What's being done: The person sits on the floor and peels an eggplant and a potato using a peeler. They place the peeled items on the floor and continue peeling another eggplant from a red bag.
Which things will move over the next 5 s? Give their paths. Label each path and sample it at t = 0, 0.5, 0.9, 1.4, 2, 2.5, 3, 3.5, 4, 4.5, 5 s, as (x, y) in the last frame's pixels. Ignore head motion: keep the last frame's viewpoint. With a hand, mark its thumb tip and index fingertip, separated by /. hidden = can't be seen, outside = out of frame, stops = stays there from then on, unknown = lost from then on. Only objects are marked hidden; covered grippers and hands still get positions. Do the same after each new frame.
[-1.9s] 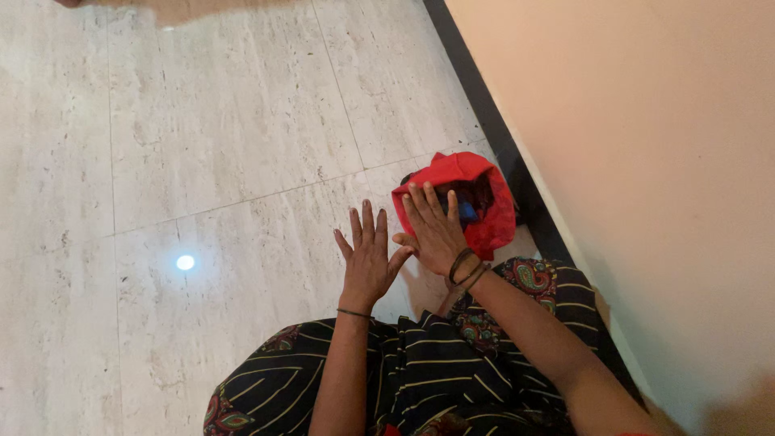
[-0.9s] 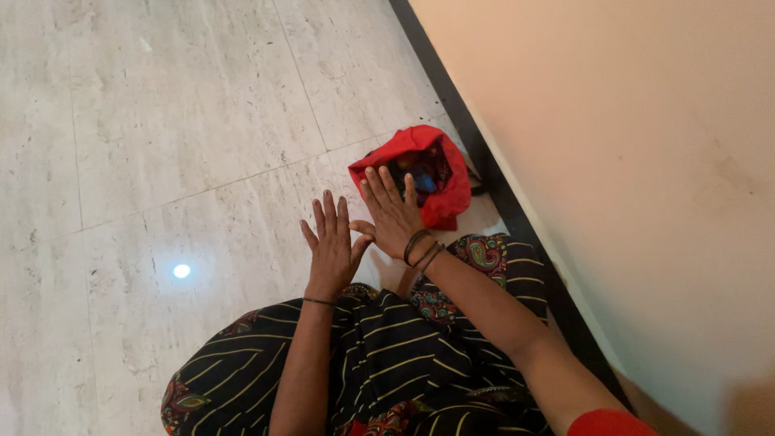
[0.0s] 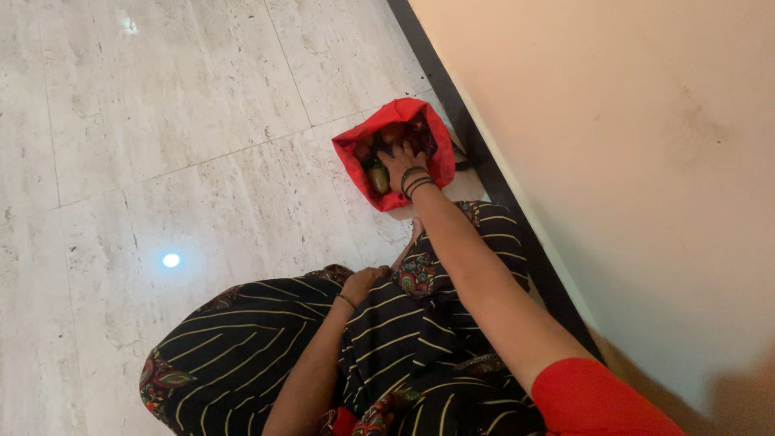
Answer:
small purple eggplant: (399, 164) (398, 153) (356, 157) (334, 186) (313, 214) (326, 231) (333, 227) (327, 236) (325, 243) (328, 247) (322, 239)
small blue peeler: (394, 160) (380, 155) (369, 150) (326, 207) (353, 159) (309, 212) (319, 211) (315, 219) (315, 230) (318, 232) (314, 225)
left hand: (386, 281)/(383, 276) (339, 233)/(329, 211) (299, 197)/(335, 197) (314, 213)/(329, 205) (304, 215)/(304, 205) (318, 229)/(316, 213) (325, 227)/(325, 215) (318, 237)/(324, 219) (314, 237)/(323, 235) (317, 238)/(328, 241) (308, 232)/(319, 236)
right hand: (395, 178)/(382, 153) (398, 162)/(405, 135) (367, 171)/(354, 141) (321, 215)/(317, 195) (367, 175)/(361, 159) (329, 216)/(310, 203) (334, 212)/(317, 202) (336, 221)/(312, 209) (333, 231)/(311, 223) (325, 231)/(319, 224) (325, 229)/(315, 218)

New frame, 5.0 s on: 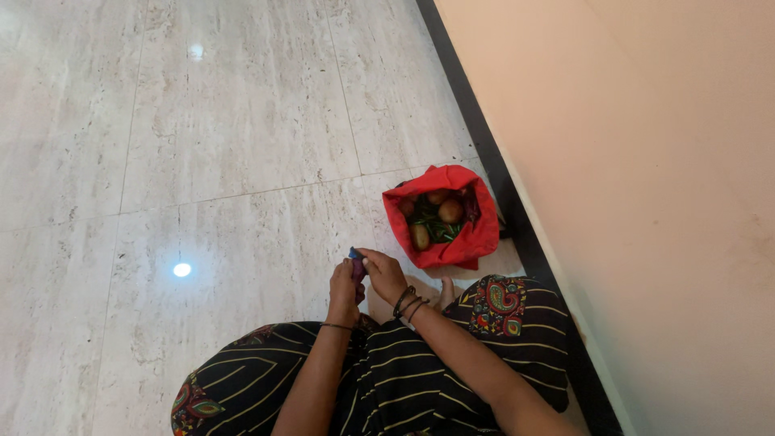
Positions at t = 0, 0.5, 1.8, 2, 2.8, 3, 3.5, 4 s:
left hand: (346, 260)/(355, 266) (338, 256)/(349, 258) (343, 252)/(353, 251) (327, 254)/(335, 252) (347, 253)/(352, 251) (334, 251)/(340, 248) (343, 251)/(353, 249) (350, 248)/(356, 248)
right hand: (364, 260)/(356, 248) (364, 263)/(354, 248) (367, 257)/(356, 250) (358, 269)/(346, 262) (371, 251)/(363, 243) (363, 259)/(352, 253) (369, 253)/(358, 245) (371, 251)/(362, 241)

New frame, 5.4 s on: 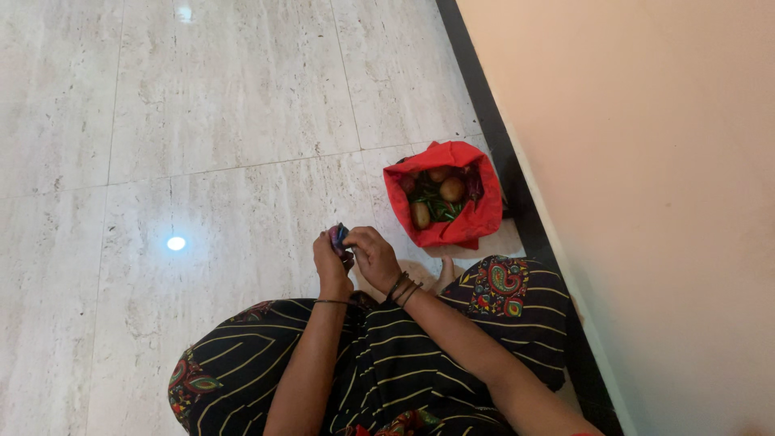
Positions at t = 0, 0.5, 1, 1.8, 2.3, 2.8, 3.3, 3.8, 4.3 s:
small blue peeler: (341, 235) (345, 232) (356, 228) (340, 236) (345, 232) (351, 231) (361, 228) (355, 226) (342, 229)
left hand: (322, 233)/(337, 233) (324, 231)/(346, 235) (334, 230)/(353, 235) (317, 235)/(334, 232) (321, 232)/(345, 236) (326, 230)/(346, 237) (331, 228)/(351, 236) (332, 228)/(351, 236) (329, 227)/(343, 232)
right hand: (358, 248)/(349, 241) (362, 243)/(353, 236) (366, 239)/(360, 230) (354, 253)/(342, 246) (359, 245)/(350, 237) (364, 244)/(355, 234) (366, 238)/(361, 226) (365, 238)/(355, 222) (361, 245)/(345, 232)

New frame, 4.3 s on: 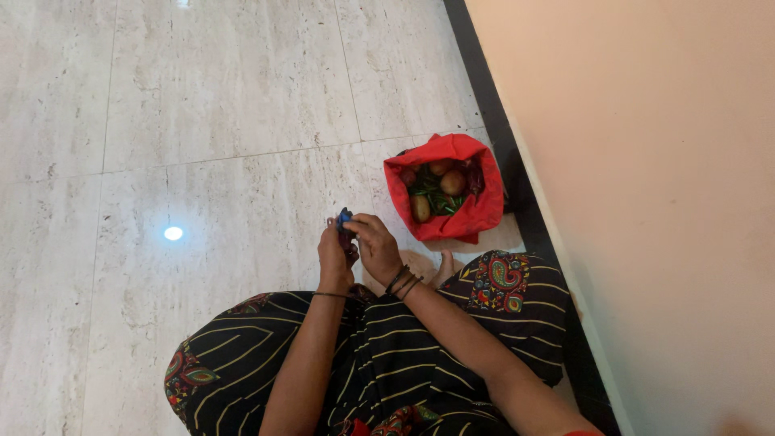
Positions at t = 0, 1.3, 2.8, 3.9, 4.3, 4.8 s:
small blue peeler: (344, 222) (353, 218) (333, 224) (350, 227) (342, 235) (355, 256)
left hand: (331, 219)/(345, 225) (340, 222)/(353, 225) (313, 222)/(335, 221) (337, 224)/(355, 235) (325, 231)/(333, 227) (341, 233)/(330, 223)
right hand: (363, 238)/(347, 224) (371, 230)/(355, 213) (358, 241)/(339, 224) (351, 232)/(351, 216) (350, 251)/(347, 224) (367, 260)/(351, 252)

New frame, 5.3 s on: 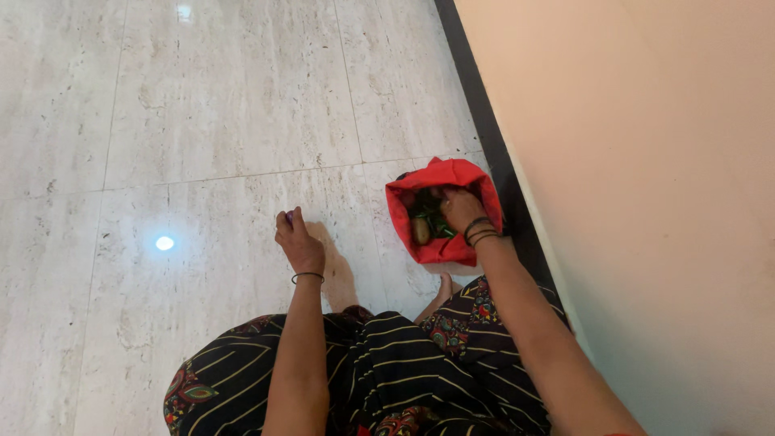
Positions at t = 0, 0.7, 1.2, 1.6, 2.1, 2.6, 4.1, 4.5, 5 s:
small blue peeler: hidden hidden (389, 224) (338, 270) (336, 264) (350, 255) (349, 258) (358, 252) (358, 258)
round brown potato: hidden hidden (379, 237) (372, 248) (363, 260) (355, 271) (338, 257) (357, 265) (350, 264)
left hand: (302, 235)/(299, 210) (315, 234)/(292, 208) (366, 247)/(383, 244) (320, 254)/(346, 250) (318, 256)/(346, 252) (339, 253)/(357, 255) (317, 252)/(335, 248) (341, 252)/(348, 249) (334, 256)/(343, 251)
right hand: (446, 202)/(445, 195) (442, 203)/(452, 185) (386, 238)/(376, 212) (348, 289)/(333, 259) (344, 282)/(339, 257) (358, 262)/(352, 245) (358, 268)/(351, 257) (363, 256)/(359, 247) (362, 261)/(357, 252)

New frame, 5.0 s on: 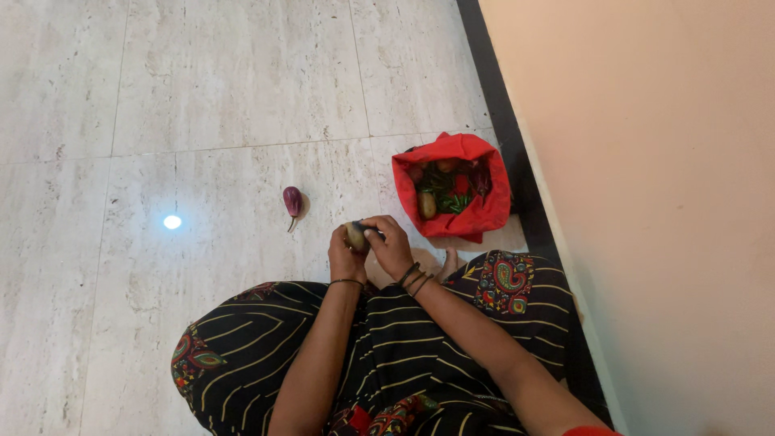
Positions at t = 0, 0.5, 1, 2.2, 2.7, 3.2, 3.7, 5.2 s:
small blue peeler: (364, 229) (353, 231) (355, 236) (349, 234) (343, 238) (361, 268) (359, 248) (358, 245)
round brown potato: (356, 236) (345, 237) (342, 235) hidden hidden (367, 269) (354, 254) (360, 251)
left hand: (340, 228)/(349, 225) (326, 230)/(340, 224) (322, 228)/(339, 224) (332, 231)/(338, 230) (328, 235)/(334, 235) (339, 248)/(367, 248) (336, 245)/(348, 239) (333, 238)/(360, 248)
right hand: (369, 232)/(363, 223) (364, 237)/(355, 230) (367, 238)/(357, 231) (391, 282)/(395, 268) (377, 331)/(360, 316) (368, 273)/(360, 259) (368, 255)/(360, 244) (370, 247)/(356, 239)

